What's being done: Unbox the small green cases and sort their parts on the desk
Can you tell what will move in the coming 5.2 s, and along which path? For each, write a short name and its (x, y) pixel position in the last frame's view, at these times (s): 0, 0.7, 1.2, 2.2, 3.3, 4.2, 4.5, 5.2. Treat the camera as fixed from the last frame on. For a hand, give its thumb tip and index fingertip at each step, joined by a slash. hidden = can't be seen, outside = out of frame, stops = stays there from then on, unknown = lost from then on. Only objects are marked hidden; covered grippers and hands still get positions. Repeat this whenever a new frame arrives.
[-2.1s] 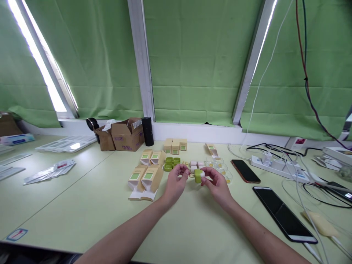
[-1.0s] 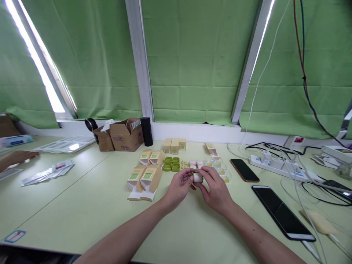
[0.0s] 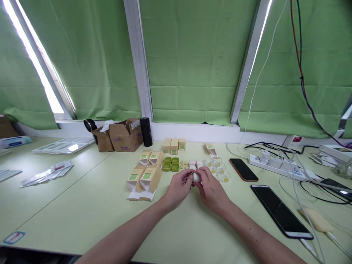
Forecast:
green case shell: hidden (194, 175) (192, 173) (187, 167) (187, 167) (191, 169) (195, 174) (199, 175)
small white insert: (196, 177) (199, 174) (209, 167) (207, 170) (201, 174) (201, 175) hidden hidden
left hand: (195, 175)/(199, 173) (197, 180)/(195, 173) (192, 176)/(190, 168) (187, 172)/(184, 163) (186, 171)/(183, 162) (192, 176)/(187, 166) (200, 182)/(191, 174) (196, 178)/(193, 172)
right hand: (198, 181)/(194, 173) (199, 175)/(198, 172) (213, 165)/(208, 168) (204, 174)/(207, 163) (207, 177)/(200, 173) (198, 179)/(200, 168) (197, 181)/(199, 169) (200, 182)/(201, 172)

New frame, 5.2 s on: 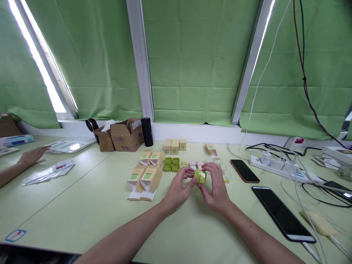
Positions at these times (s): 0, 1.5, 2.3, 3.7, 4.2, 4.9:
right hand: (200, 183)/(202, 172) (199, 186)/(198, 173) (200, 184)/(197, 171) (201, 181)/(197, 173) (203, 180)/(196, 178) (204, 178)/(199, 181)

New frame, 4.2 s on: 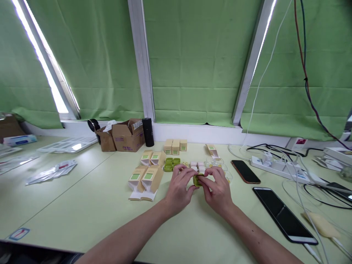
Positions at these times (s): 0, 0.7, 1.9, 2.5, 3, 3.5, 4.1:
green case shell: (197, 180) (198, 181) (197, 178) (197, 178) (191, 172) (176, 159) (177, 159)
left hand: (195, 184)/(199, 175) (195, 184)/(199, 175) (194, 182)/(198, 172) (193, 182)/(197, 172) (188, 176)/(189, 166) (177, 164)/(172, 155) (178, 164)/(173, 155)
right hand: (204, 180)/(197, 179) (205, 179)/(200, 181) (203, 179)/(199, 182) (203, 180)/(198, 182) (202, 181)/(197, 184) (194, 173)/(190, 177) (189, 171)/(186, 174)

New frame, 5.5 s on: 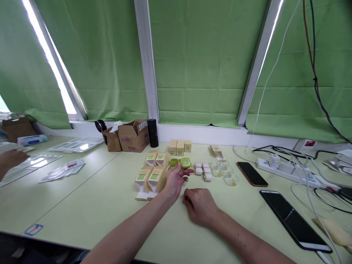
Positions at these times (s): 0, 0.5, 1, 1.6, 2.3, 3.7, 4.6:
green case shell: (185, 162) (186, 163) (184, 176) (182, 176) (182, 176) (179, 175) (179, 175)
beige carton with green label: (188, 147) (188, 147) (188, 147) (188, 147) (188, 147) (190, 147) (199, 181)
left hand: (183, 161)/(184, 169) (186, 164)/(185, 170) (179, 181)/(179, 187) (176, 183)/(177, 185) (178, 180)/(180, 180) (187, 152)/(190, 144) (196, 183)/(196, 176)
right hand: (187, 202)/(187, 203) (189, 201)/(188, 202) (189, 200)/(189, 203) (190, 201)/(189, 204) (190, 202)/(188, 203) (189, 203)/(187, 202) (213, 169)/(211, 170)

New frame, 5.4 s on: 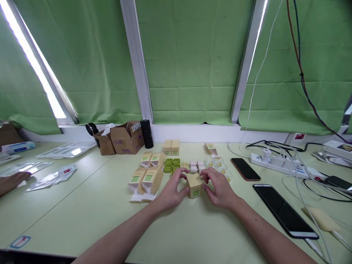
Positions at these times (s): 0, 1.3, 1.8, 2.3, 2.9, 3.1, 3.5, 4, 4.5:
beige carton with green label: (194, 185) (190, 177) (192, 179) (193, 181) (193, 180) (193, 181) (193, 179) stops
right hand: (206, 186)/(201, 179) (199, 185)/(197, 175) (198, 187)/(195, 175) (199, 186)/(196, 176) (199, 185)/(196, 175) (202, 183)/(198, 174) (208, 175)/(206, 166) (213, 175)/(202, 169) (206, 179)/(197, 175)

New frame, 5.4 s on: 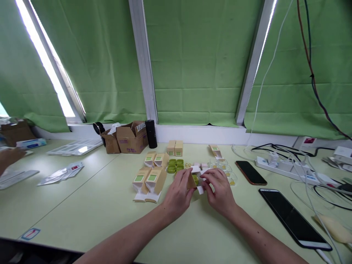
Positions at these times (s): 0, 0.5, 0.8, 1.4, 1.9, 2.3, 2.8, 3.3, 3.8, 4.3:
beige carton with green label: (193, 179) (194, 180) (191, 178) (190, 177) (186, 173) (184, 170) (183, 167) stops
green case with clear cover: (195, 180) (198, 180) (201, 176) (204, 193) (206, 187) (207, 203) (203, 188) (201, 192) (200, 192) (200, 195)
left hand: (191, 188)/(193, 169) (194, 188)/(198, 170) (190, 184)/(193, 167) (188, 183)/(194, 168) (181, 177)/(190, 163) (181, 176)/(186, 160) (182, 173)/(179, 156) (179, 167)/(176, 158) (178, 167)/(180, 161) (179, 167)/(182, 162)
right hand: (206, 181)/(201, 178) (204, 180)/(204, 184) (208, 174)/(208, 177) (203, 182)/(208, 186) (204, 177)/(207, 182) (210, 196)/(208, 201) (204, 181)/(202, 184) (201, 184)/(197, 187) (200, 186)/(196, 188) (201, 190)/(198, 192)

